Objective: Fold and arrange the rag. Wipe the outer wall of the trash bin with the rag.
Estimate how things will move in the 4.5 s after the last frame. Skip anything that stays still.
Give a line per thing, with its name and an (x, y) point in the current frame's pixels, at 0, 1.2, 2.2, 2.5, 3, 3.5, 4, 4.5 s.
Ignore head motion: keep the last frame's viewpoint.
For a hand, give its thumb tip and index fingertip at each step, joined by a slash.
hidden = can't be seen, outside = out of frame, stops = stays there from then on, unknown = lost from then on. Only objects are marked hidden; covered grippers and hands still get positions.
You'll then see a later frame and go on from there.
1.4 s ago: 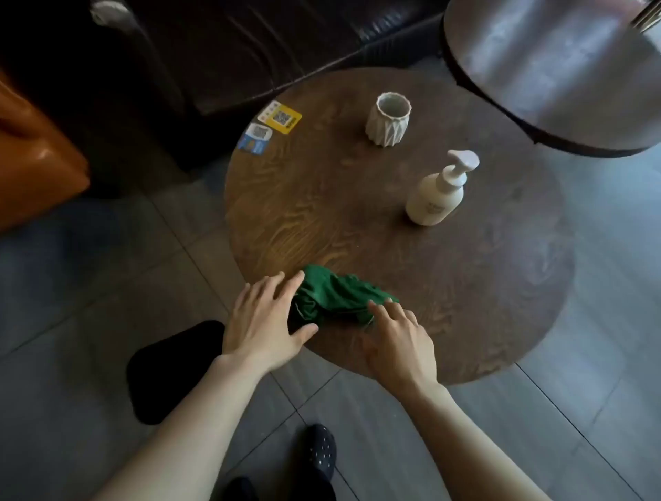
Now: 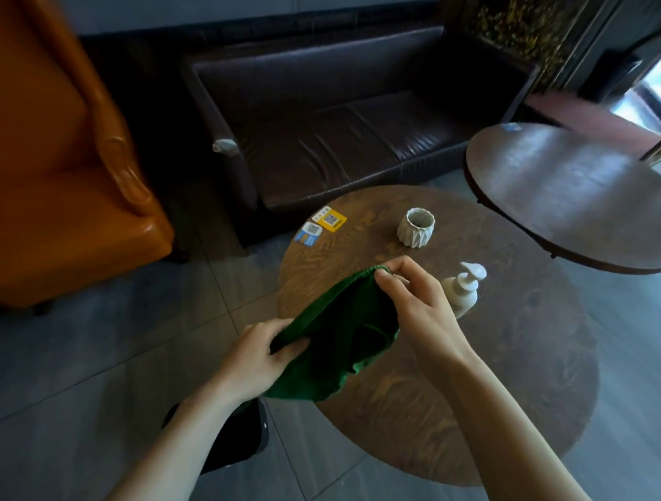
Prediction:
green rag: (336, 334) (261, 395) outside outside (244, 489) (240, 447) (229, 410) (215, 417)
black trash bin: (229, 434) (229, 434) (229, 434) (229, 434) (229, 434) (215, 425) (207, 413) (202, 403)
left hand: (313, 334)/(321, 332) (233, 406)/(259, 352) outside/(167, 463) outside/(208, 464) (221, 456)/(237, 436) (221, 414)/(232, 397) (213, 390)/(223, 373) (199, 384)/(207, 365)
right hand: (377, 270)/(374, 285) (290, 382)/(286, 360) outside outside (256, 489)/(255, 469) (214, 450)/(233, 425) (226, 424)/(223, 406) (214, 422)/(208, 409)

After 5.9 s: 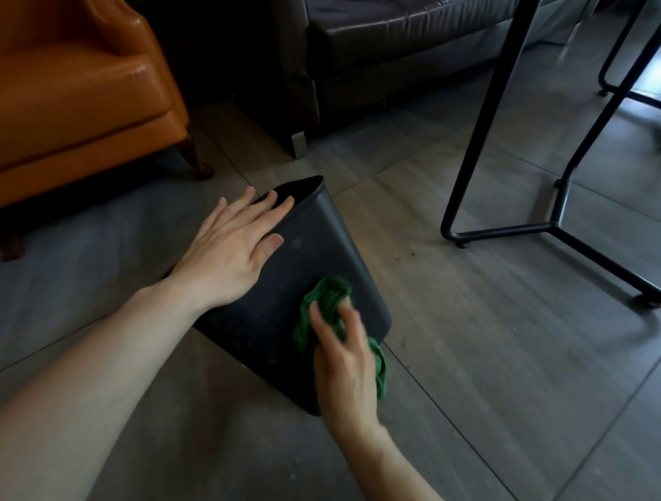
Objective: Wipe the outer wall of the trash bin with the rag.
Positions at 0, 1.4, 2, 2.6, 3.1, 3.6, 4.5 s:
green rag: (330, 315) (327, 340) (378, 353) (314, 367) (411, 387) (449, 316) (391, 370)
black trash bin: (291, 292) (296, 295) (293, 299) (294, 292) (307, 320) (297, 363) (272, 341)
left hand: (276, 231)/(287, 191) (291, 235)/(306, 198) (279, 235)/(294, 199) (297, 236)/(312, 201) (314, 295)/(336, 244) (260, 427)/(317, 403) (379, 386)/(398, 315)
right hand: (326, 348)/(315, 305) (343, 375)/(325, 336) (395, 329)/(399, 302) (340, 373)/(329, 324) (437, 369)/(425, 330) (475, 305)/(465, 266) (386, 364)/(388, 342)

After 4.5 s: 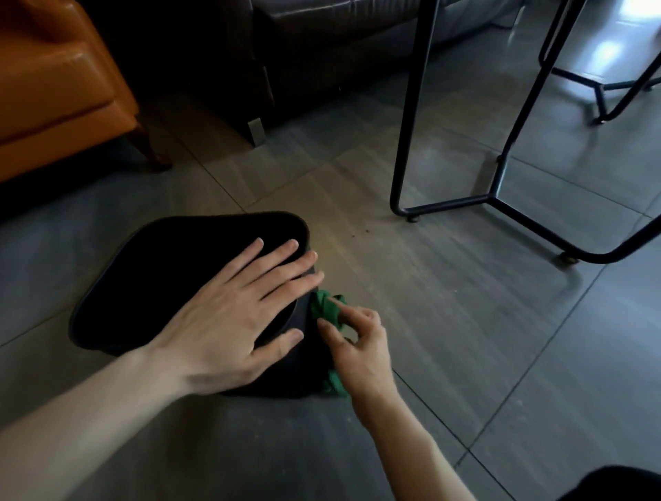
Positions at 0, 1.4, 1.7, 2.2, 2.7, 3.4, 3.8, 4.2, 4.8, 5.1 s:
green rag: (327, 325) (314, 317) (303, 298) (304, 323) (341, 295) (300, 248) (269, 302) (230, 346) (298, 302) (250, 331)
black trash bin: (212, 305) (182, 287) (178, 289) (187, 291) (202, 290) (245, 330) (222, 332) (234, 340) (210, 343) (207, 341)
left hand: (302, 330)/(320, 271) (282, 312)/(286, 243) (281, 312)/(286, 241) (287, 302)/(278, 222) (290, 289)/(276, 215) (232, 326)/(200, 222) (200, 322)/(131, 216) (198, 310)/(129, 233) (178, 305)/(131, 210) (170, 301)/(121, 213)
right hand: (322, 320)/(326, 302) (303, 342)/(301, 303) (302, 334)/(299, 295) (317, 345)/(307, 309) (357, 289)/(354, 254) (322, 280)/(300, 248) (278, 343)/(265, 305) (234, 408)/(202, 362) (303, 316)/(297, 290) (254, 377)/(218, 342)

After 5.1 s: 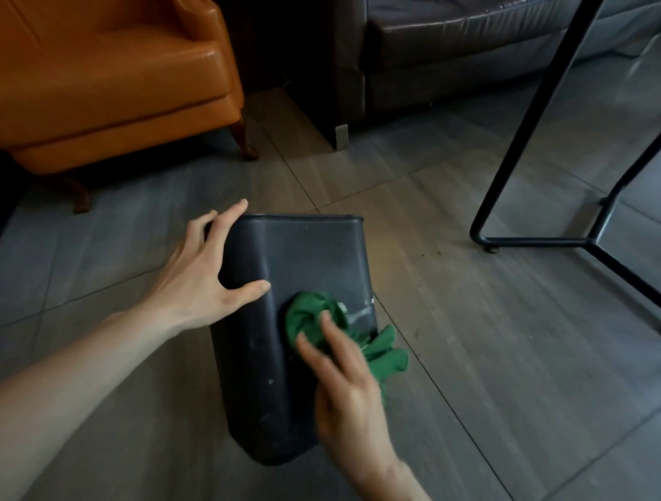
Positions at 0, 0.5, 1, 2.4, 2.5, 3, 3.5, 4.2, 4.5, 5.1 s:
green rag: (330, 331) (351, 292) (354, 294) (326, 303) (363, 290) (299, 325) (343, 298) (369, 266) (339, 309) (318, 278)
right hand: (326, 376)/(302, 335) (344, 331)/(344, 294) (353, 335)/(349, 293) (350, 339)/(339, 295) (374, 317)/(375, 277) (306, 358)/(294, 325) (339, 337)/(338, 295) (364, 300)/(379, 268) (328, 334)/(321, 321) (329, 286)/(321, 247)

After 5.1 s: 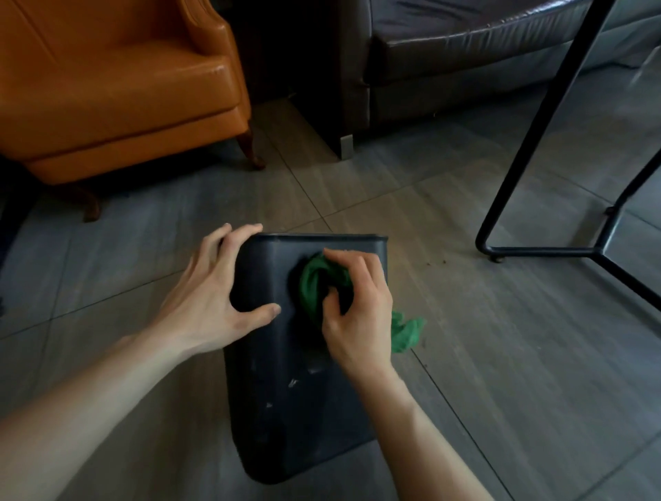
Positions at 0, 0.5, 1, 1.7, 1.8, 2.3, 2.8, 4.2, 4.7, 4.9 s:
green rag: (328, 289) (339, 331) (360, 273) (372, 291) (388, 319) (377, 311) (360, 306) (332, 406) (412, 284) (382, 285)
black trash bin: (305, 351) (300, 348) (306, 351) (303, 348) (302, 349) (306, 359) (308, 360) (299, 357) (290, 359) (285, 360)
left hand: (279, 309)/(258, 222) (273, 306)/(250, 224) (277, 309)/(256, 224) (274, 308)/(250, 225) (271, 309)/(248, 227) (277, 331)/(260, 234) (276, 329)/(262, 235) (254, 320)/(234, 239) (225, 348)/(227, 257) (216, 356)/(224, 265)
right hand: (339, 297)/(332, 258) (320, 356)/(328, 319) (369, 295)/(367, 275) (372, 311)/(378, 291) (384, 335)/(394, 321) (365, 342)/(376, 309) (329, 326)/(315, 294) (315, 431)/(308, 432) (414, 300)/(425, 241) (389, 315)/(375, 262)

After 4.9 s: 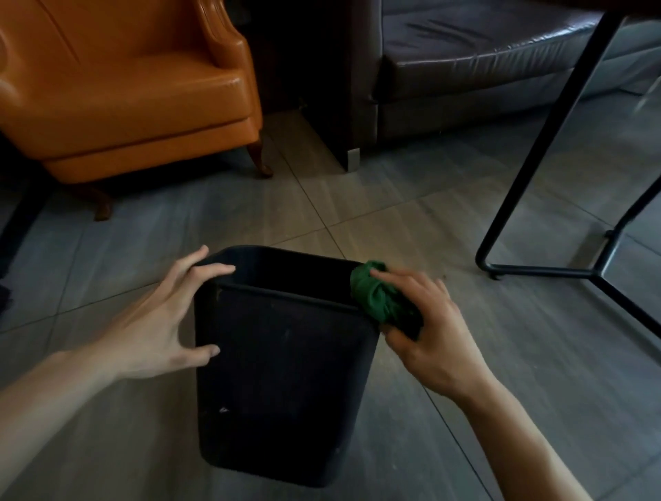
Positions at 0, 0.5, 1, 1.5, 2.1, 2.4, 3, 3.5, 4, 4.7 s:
green rag: (380, 296) (361, 322) (422, 372) (366, 382) (359, 376) (359, 382) (367, 394) (357, 352) (334, 334) (331, 374)
black trash bin: (284, 364) (290, 362) (293, 354) (303, 355) (293, 354) (291, 353) (290, 354) (273, 351) (301, 351) (307, 358)
left hand: (217, 357)/(231, 270) (338, 358)/(327, 251) (347, 352)/(348, 285) (351, 341)/(363, 292) (345, 335)/(357, 294) (345, 336)/(357, 296) (342, 336)/(353, 299) (305, 315)/(309, 289) (242, 267)/(252, 257) (289, 298)/(289, 240)
right hand: (386, 326)/(374, 274) (358, 342)/(355, 307) (427, 352)/(441, 334) (356, 410)/(370, 368) (347, 409)/(357, 374) (353, 399)/(365, 369) (361, 420)/(350, 392) (385, 379)/(372, 340) (338, 356)/(317, 343) (323, 409)/(302, 386)

